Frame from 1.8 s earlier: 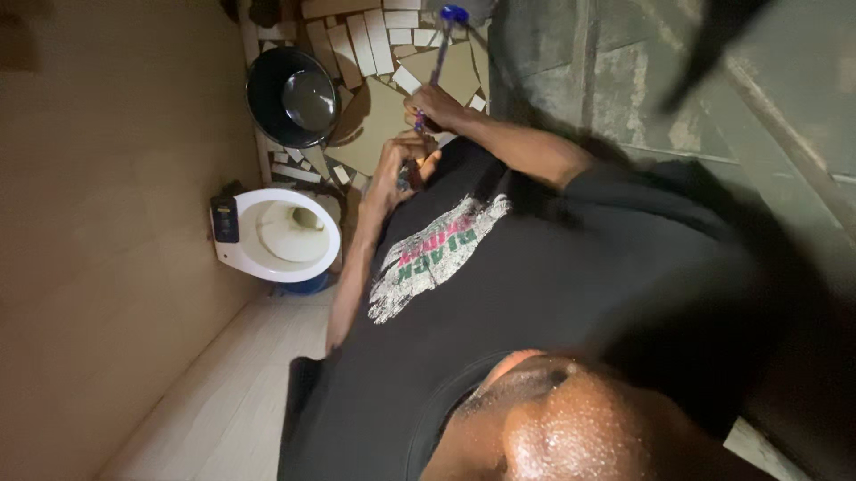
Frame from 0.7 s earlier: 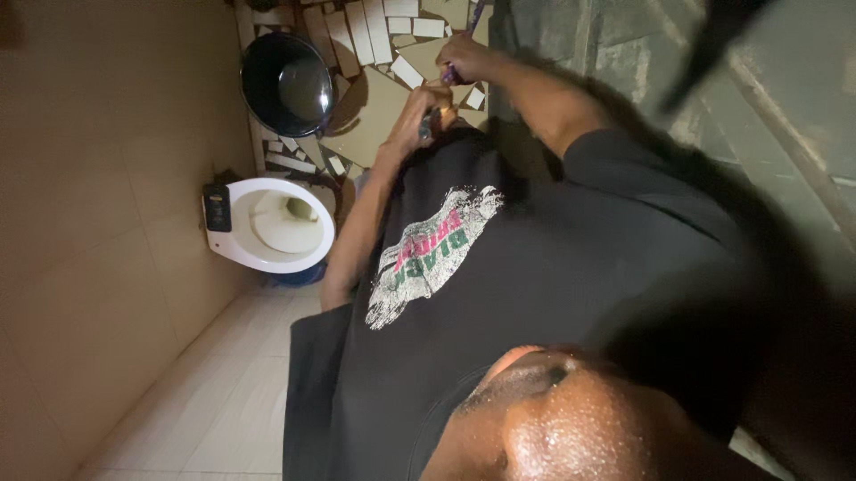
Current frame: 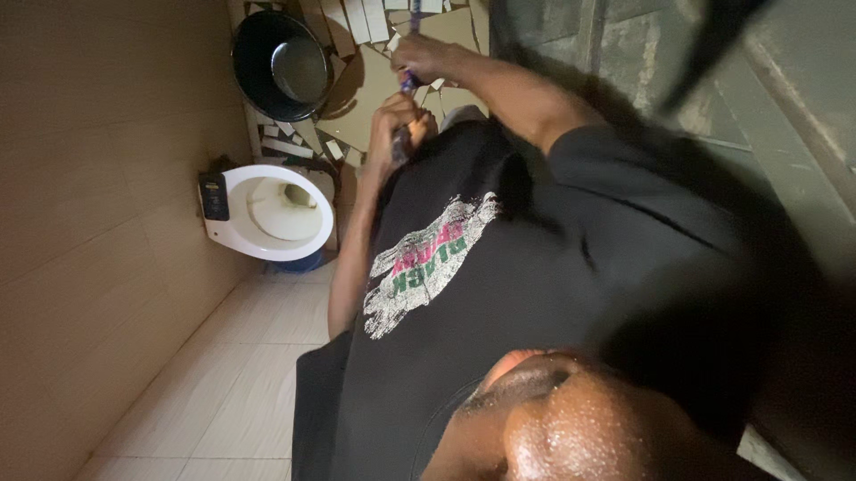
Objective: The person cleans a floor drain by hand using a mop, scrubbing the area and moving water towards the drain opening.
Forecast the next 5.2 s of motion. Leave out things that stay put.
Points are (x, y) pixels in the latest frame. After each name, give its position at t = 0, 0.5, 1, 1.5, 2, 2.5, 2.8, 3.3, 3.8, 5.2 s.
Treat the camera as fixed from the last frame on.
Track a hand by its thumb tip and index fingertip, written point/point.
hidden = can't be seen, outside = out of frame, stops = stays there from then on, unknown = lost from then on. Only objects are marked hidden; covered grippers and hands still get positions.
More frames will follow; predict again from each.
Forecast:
mop with blue floral handle: (409, 75) (445, 66) (389, 112) (398, 117) (394, 120) (384, 117) (373, 132) (362, 169) (358, 124) (340, 157)
left hand: (429, 118)/(415, 129) (451, 106)/(435, 110) (400, 152)/(388, 163) (417, 165)/(389, 186) (406, 160)/(385, 161) (403, 155)/(385, 175) (388, 171)/(380, 179) (379, 194)/(363, 221) (380, 163)/(365, 179) (353, 187)/(346, 201)
right hand: (404, 73)/(413, 74) (441, 68)/(448, 64) (371, 116)/(394, 123) (380, 122)/(400, 127) (380, 129)/(392, 128) (378, 120)/(393, 121) (364, 142)/(378, 141) (365, 175)/(373, 173) (352, 121)/(369, 119) (336, 158)/(351, 154)

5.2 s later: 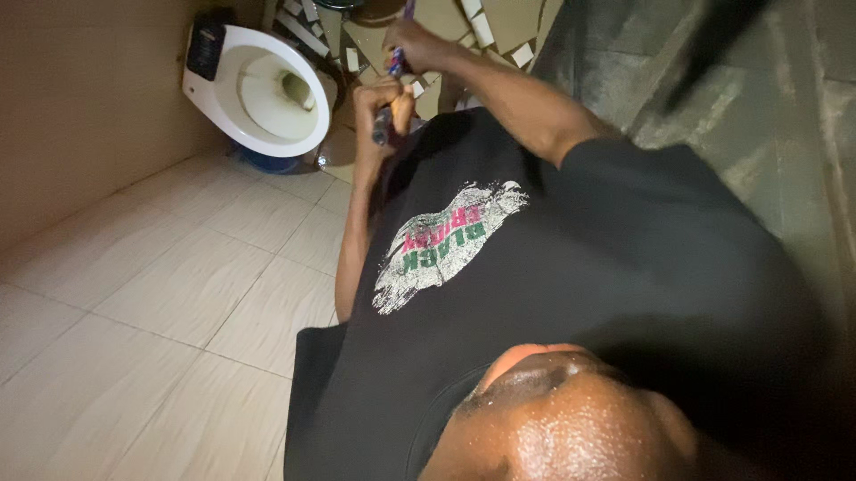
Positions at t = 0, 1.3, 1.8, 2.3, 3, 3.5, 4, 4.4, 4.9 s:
mop with blue floral handle: (397, 56) (471, 36) (471, 83) (519, 41) (456, 113) (424, 144) (396, 218) (401, 195) (341, 232)
left hand: (412, 93)/(396, 105) (475, 75)/(449, 87) (485, 100)/(454, 114) (534, 83)/(505, 84) (463, 142)/(437, 157) (423, 178)/(408, 185) (392, 267)/(373, 275) (392, 253)/(382, 254) (329, 276)/(311, 290)
right hand: (382, 58)/(401, 61) (456, 29)/(475, 37) (452, 88)/(461, 92) (508, 25)/(516, 44) (447, 114)/(459, 118) (432, 132)/(436, 139) (397, 199)/(409, 201) (403, 177)/(412, 179) (340, 216)/(356, 220)

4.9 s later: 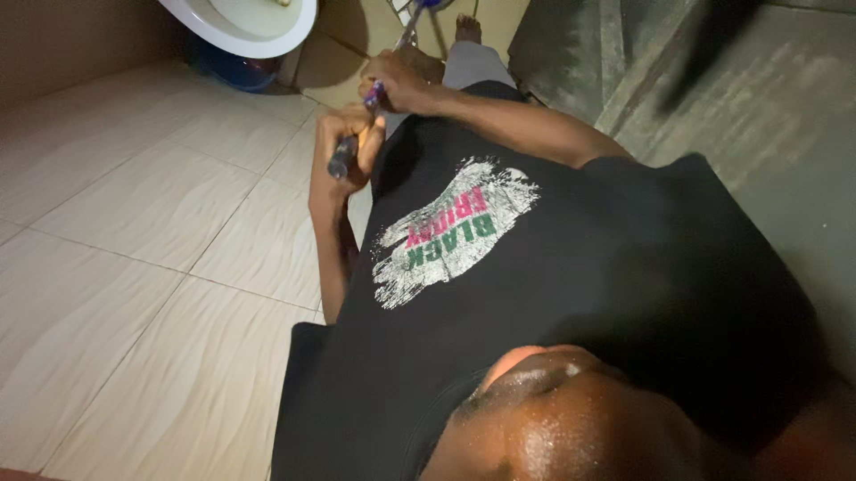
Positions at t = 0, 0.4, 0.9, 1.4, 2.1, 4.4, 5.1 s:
mop with blue floral handle: (379, 88) (362, 99) outside (373, 37) outside (395, 74) (328, 131)
left hand: (382, 123)/(355, 147) (391, 143)/(363, 162) (440, 54)/(414, 70) (380, 68)/(359, 96) outside (390, 110)/(384, 113) (329, 149)/(325, 164)
right hand: (363, 88)/(383, 94) (351, 106)/(364, 102) (412, 2)/(420, 0) (363, 46)/(380, 51) outside (395, 65)/(399, 64) (338, 133)/(338, 127)

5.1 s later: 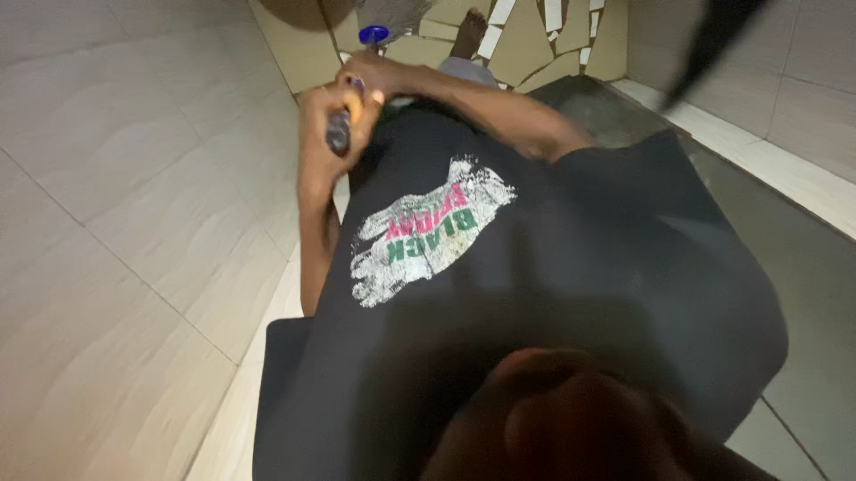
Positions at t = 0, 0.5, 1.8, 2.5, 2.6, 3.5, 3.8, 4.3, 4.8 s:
mop with blue floral handle: (357, 83) (352, 85) (383, 15) outside outside outside (435, 9) (399, 48) (396, 58)
left hand: (380, 100)/(356, 129) (258, 193)/(260, 219) (360, 105)/(354, 122) (436, 9)/(411, 36) (437, 18)/(410, 45) (456, 20)/(427, 42) (420, 115)/(385, 137) (334, 217)/(333, 232) (372, 169)/(361, 189)
right hand: (353, 104)/(355, 95) (336, 92)/(362, 85) outside/(393, 2) outside outside outside outside (405, 1)/(407, 3) (406, 10)/(410, 10)

